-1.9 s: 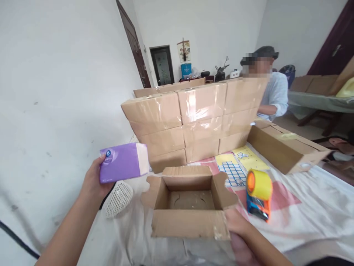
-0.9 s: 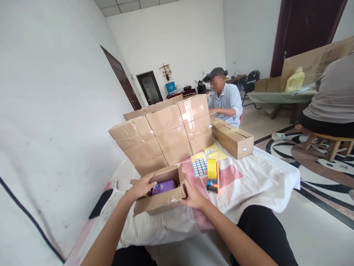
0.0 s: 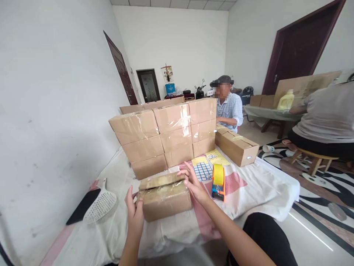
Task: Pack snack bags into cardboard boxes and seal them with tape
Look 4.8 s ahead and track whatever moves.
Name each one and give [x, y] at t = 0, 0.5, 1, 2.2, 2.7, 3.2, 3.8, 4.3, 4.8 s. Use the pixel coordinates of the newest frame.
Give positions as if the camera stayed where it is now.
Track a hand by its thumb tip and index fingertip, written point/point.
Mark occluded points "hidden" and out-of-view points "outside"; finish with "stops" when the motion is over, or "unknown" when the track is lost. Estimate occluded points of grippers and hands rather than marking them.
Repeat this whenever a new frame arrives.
tape dispenser with yellow roll: [218, 181] [218, 181] [214, 188] hidden [215, 182] [212, 177] stops
left hand: [138, 196]/[130, 186] [172, 201]/[168, 185] [198, 200]/[200, 198] [211, 224]/[216, 224] [194, 203]/[183, 189] [194, 213]/[194, 200] [167, 207]/[162, 194] [159, 205]/[161, 188] [162, 203]/[165, 189]
right hand: [185, 180]/[184, 163] [224, 170]/[231, 165] [216, 181]/[215, 184] unknown

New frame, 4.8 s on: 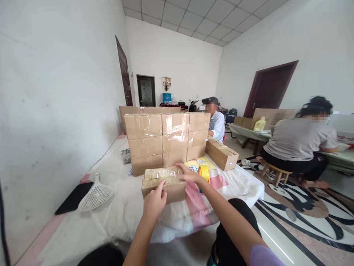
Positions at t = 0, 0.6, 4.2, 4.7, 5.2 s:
small cardboard box with tape-covered flaps: [164, 185] [212, 181] [239, 172] stops
small plain cardboard box: hidden hidden [163, 187] [167, 188] [173, 190]
green and clear snack bag: hidden hidden hidden [115, 159] [102, 166]
right hand: [175, 176]/[176, 165] [231, 194]/[237, 174] unknown

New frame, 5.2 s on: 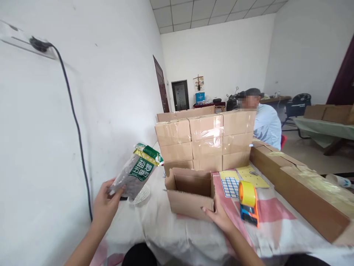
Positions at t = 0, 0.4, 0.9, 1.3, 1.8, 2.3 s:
small plain cardboard box: [204, 207] [211, 216] [191, 210] [191, 210] [191, 210] hidden
green and clear snack bag: [137, 172] [177, 221] [193, 171] [188, 187] [190, 186] [194, 192]
left hand: [125, 186]/[119, 182] [140, 245]/[134, 224] [174, 166]/[169, 156] [180, 177]/[177, 174] [178, 176]/[176, 176] unknown

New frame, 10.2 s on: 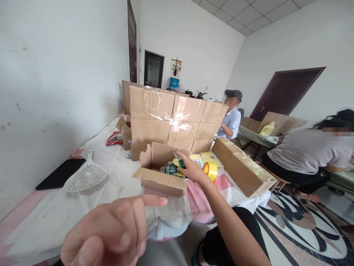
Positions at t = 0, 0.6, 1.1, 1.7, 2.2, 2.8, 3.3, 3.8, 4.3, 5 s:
small plain cardboard box: [162, 173] [162, 173] [162, 173] [162, 173] [164, 172] [167, 173] [164, 167] [166, 167] [171, 169] [177, 175]
green and clear snack bag: [174, 168] [173, 168] [174, 168] [173, 168] [173, 166] [173, 165] [159, 162] [166, 166] [166, 166] hidden
left hand: [110, 230]/[123, 238] [158, 201]/[141, 209] [163, 199]/[150, 207] [136, 164]/[135, 162] [141, 158]/[136, 156] [143, 166]/[144, 175] [141, 166]/[142, 175] [144, 160]/[147, 156] [146, 167]/[153, 164] [158, 166]/[151, 155]

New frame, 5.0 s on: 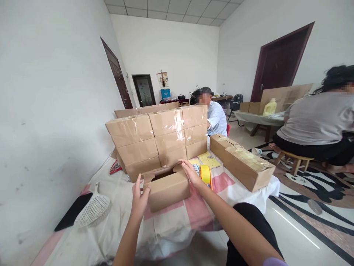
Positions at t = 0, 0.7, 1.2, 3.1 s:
left hand: [147, 184]/[141, 175] [171, 191]/[164, 176] [183, 186]/[177, 179] [164, 183]/[166, 182]
right hand: [181, 163]/[177, 162] [201, 176]/[201, 174] [209, 169]/[208, 169] [206, 167]/[208, 169]

